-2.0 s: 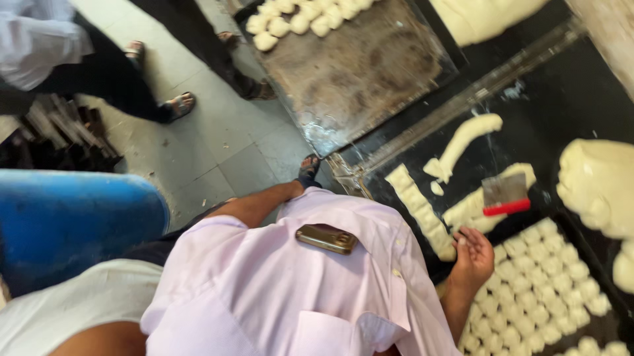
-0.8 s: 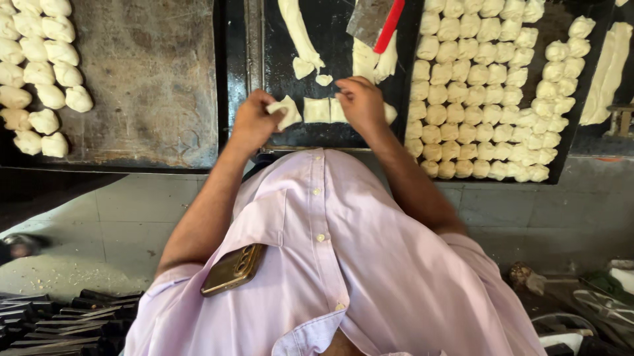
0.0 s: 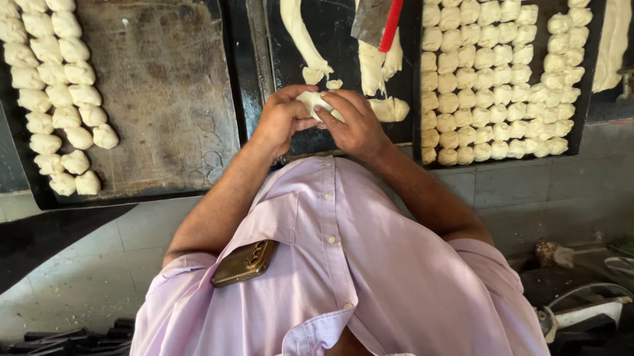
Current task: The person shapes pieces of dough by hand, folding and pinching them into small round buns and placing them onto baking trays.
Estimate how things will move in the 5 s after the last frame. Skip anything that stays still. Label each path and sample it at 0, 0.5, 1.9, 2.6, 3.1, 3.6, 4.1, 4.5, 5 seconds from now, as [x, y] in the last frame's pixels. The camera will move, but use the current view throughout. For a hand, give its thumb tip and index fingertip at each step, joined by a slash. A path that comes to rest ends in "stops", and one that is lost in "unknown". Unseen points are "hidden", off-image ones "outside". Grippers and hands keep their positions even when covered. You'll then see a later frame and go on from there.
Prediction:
small cut dough piece: [315, 103] [300, 97] [308, 92] [422, 90] [543, 75] hidden hidden hidden hidden
small cut dough piece: [317, 112] [317, 112] [317, 112] [317, 112] [306, 112] [299, 94] [331, 105] [329, 81] [336, 71]
left hand: [309, 109]/[316, 92] [314, 105]/[307, 86] [306, 95]/[311, 83] [315, 100]/[316, 95] [309, 114]/[299, 99] [300, 99]/[290, 84] [329, 111]/[330, 94] [321, 87]/[330, 72] [348, 92]/[352, 59]
right hand: [319, 121]/[317, 108] [321, 98]/[313, 88] [313, 117]/[313, 98] [414, 96]/[428, 81] [572, 71]/[574, 73] [427, 95]/[426, 93] [343, 95]/[341, 89] [334, 108]/[342, 98] [325, 78]/[329, 66]

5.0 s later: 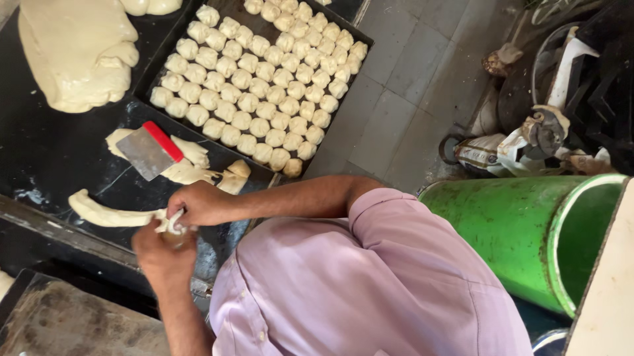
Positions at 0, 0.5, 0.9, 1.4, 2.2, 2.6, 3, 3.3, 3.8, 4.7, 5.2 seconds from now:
small cut dough piece: [172, 222] [171, 252] [171, 239] [173, 230] [259, 21] hidden hidden hidden hidden hidden hidden
small cut dough piece: [211, 218] [211, 218] [211, 218] [211, 218] [211, 218] [211, 218] [211, 218] [201, 241] [161, 276] [169, 250] [163, 252]
left hand: [188, 230]/[158, 220] [155, 242]/[168, 235] [188, 239]/[146, 228] [161, 235]/[166, 221] [168, 259]/[164, 253] [166, 255]/[163, 248] [187, 238]/[184, 233] [202, 243]/[188, 236] [176, 255]/[171, 248] [185, 249]/[173, 244] [189, 252]/[144, 243]
right hand: [179, 225]/[172, 216] [186, 230]/[193, 245] [169, 233]/[179, 223] [196, 238]/[182, 234] [269, 16]/[269, 10] [279, 13]/[276, 2] [217, 214]/[205, 205] [213, 229]/[206, 221] [170, 264]/[160, 261] [179, 245]/[176, 240] [178, 232]/[180, 224]

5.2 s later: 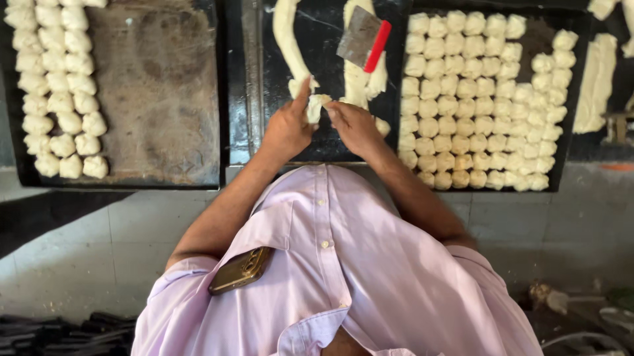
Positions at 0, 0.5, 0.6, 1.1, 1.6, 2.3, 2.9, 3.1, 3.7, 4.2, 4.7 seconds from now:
small cut dough piece: [316, 107] [334, 107] [339, 107] [454, 88] hidden hidden hidden hidden hidden hidden hidden
small cut dough piece: [398, 125] [398, 125] [398, 125] [398, 125] [398, 125] [370, 129] [316, 109] [325, 107] [333, 107] [305, 114] [330, 108]
left hand: [314, 127]/[309, 84] [328, 112]/[335, 97] [329, 111]/[336, 98] [333, 110]/[338, 103] [326, 113]/[329, 108] [326, 120]/[325, 114] [320, 114]/[316, 105] [317, 115]/[321, 101] [332, 124]/[333, 93] [312, 111]/[315, 106] [325, 122]/[322, 90]
right hand: [332, 108]/[333, 105] [337, 130]/[334, 115] [342, 128]/[337, 118] [453, 93]/[468, 76] [586, 61]/[571, 72] [370, 133]/[373, 127] [322, 123]/[328, 110] [331, 123]/[328, 116] [333, 109]/[339, 101] [355, 125]/[348, 120] [337, 107]/[337, 95]

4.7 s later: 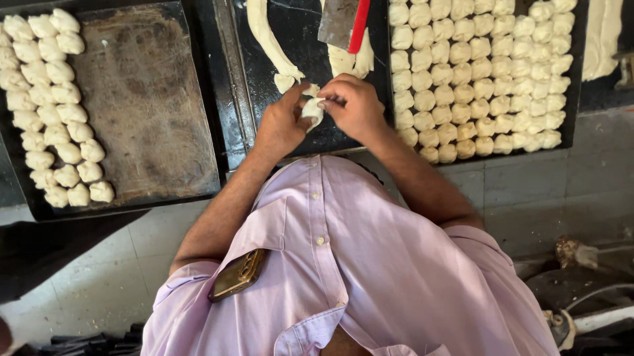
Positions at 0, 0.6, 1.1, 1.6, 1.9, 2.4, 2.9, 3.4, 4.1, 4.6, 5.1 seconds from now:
small rounded dough end piece: [382, 109] [382, 109] [382, 109] [382, 109] [351, 104] [296, 96] [258, 96] [266, 97] [270, 91] [279, 90] [280, 90]
triangular dough scrap: [283, 82] [283, 82] [283, 82] [283, 82] [283, 82] [283, 82] [283, 82] [295, 79] [290, 99] [287, 109] hidden
left hand: [313, 120]/[306, 89] [324, 121]/[339, 113] [310, 106]/[313, 99] [316, 100]/[317, 93] [318, 99]/[320, 94] [287, 95]/[288, 87] [253, 98]/[246, 86] [257, 99]/[245, 84] [264, 99]/[258, 89] [280, 95]/[280, 80] [279, 100]/[267, 74]
right hand: [323, 105]/[320, 92] [340, 119]/[343, 100] unknown

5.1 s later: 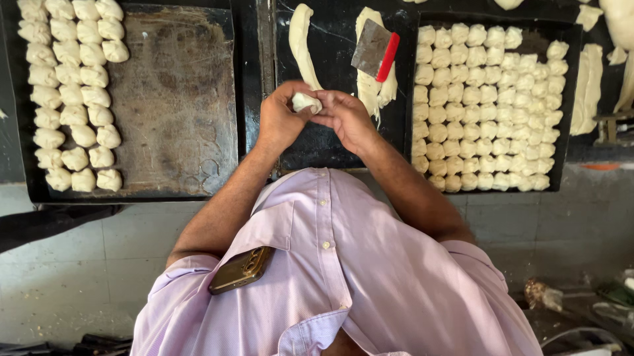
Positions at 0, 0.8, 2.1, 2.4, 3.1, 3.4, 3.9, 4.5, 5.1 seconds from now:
dough scraper with red handle: [375, 50] [375, 50] [375, 50] [375, 50] [375, 50] [375, 50] [388, 49] [342, 43] [335, 49]
small rounded dough end piece: [306, 102] [287, 104] [328, 103] [353, 106] hidden hidden hidden hidden hidden
left hand: [315, 110]/[307, 85] [293, 111]/[289, 97] [319, 104]/[325, 93] [331, 109]/[339, 103] [318, 108]/[319, 103] [319, 108]/[321, 103] [305, 121]/[306, 115] [302, 118]/[302, 113] [311, 123]/[314, 118]
right hand: [324, 100]/[316, 95] [311, 102]/[308, 101] [334, 121]/[329, 112] [364, 114]/[370, 96] unknown

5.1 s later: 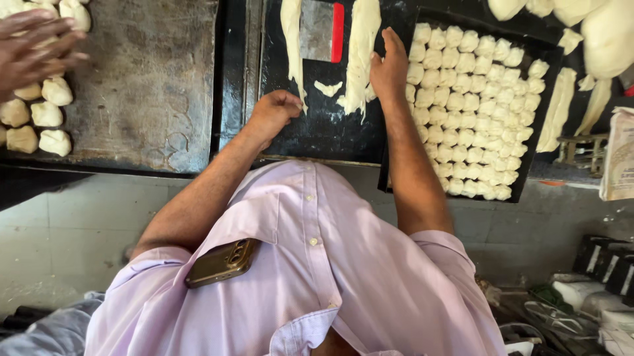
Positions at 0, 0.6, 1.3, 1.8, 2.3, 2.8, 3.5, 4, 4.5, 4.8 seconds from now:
dough scraper with red handle: [321, 31] [321, 31] [321, 31] [321, 31] [321, 31] [321, 31] [347, 19] [312, 98] [328, 103] [339, 112]
wide flat dough strip: [362, 51] [353, 34] [412, 111] [358, 128] [355, 117] [356, 112] [319, 94] [342, 103] [357, 110] [356, 111]
left hand: [298, 110]/[300, 105] [257, 108]/[256, 103] [356, 145]/[363, 122] [329, 149]/[320, 141] [314, 133]/[299, 112] [300, 112]/[297, 96] [262, 99]/[256, 93] [269, 92]/[267, 84] [287, 110]/[280, 95] [282, 114]/[278, 105]
right hand: [375, 54]/[385, 29] outside [443, 106]/[466, 71] [409, 138]/[411, 124] [361, 141]/[348, 124] [328, 136]/[309, 121] [337, 9]/outside [313, 81]/[316, 52] [335, 86]/[336, 64] [347, 97]/[348, 78]

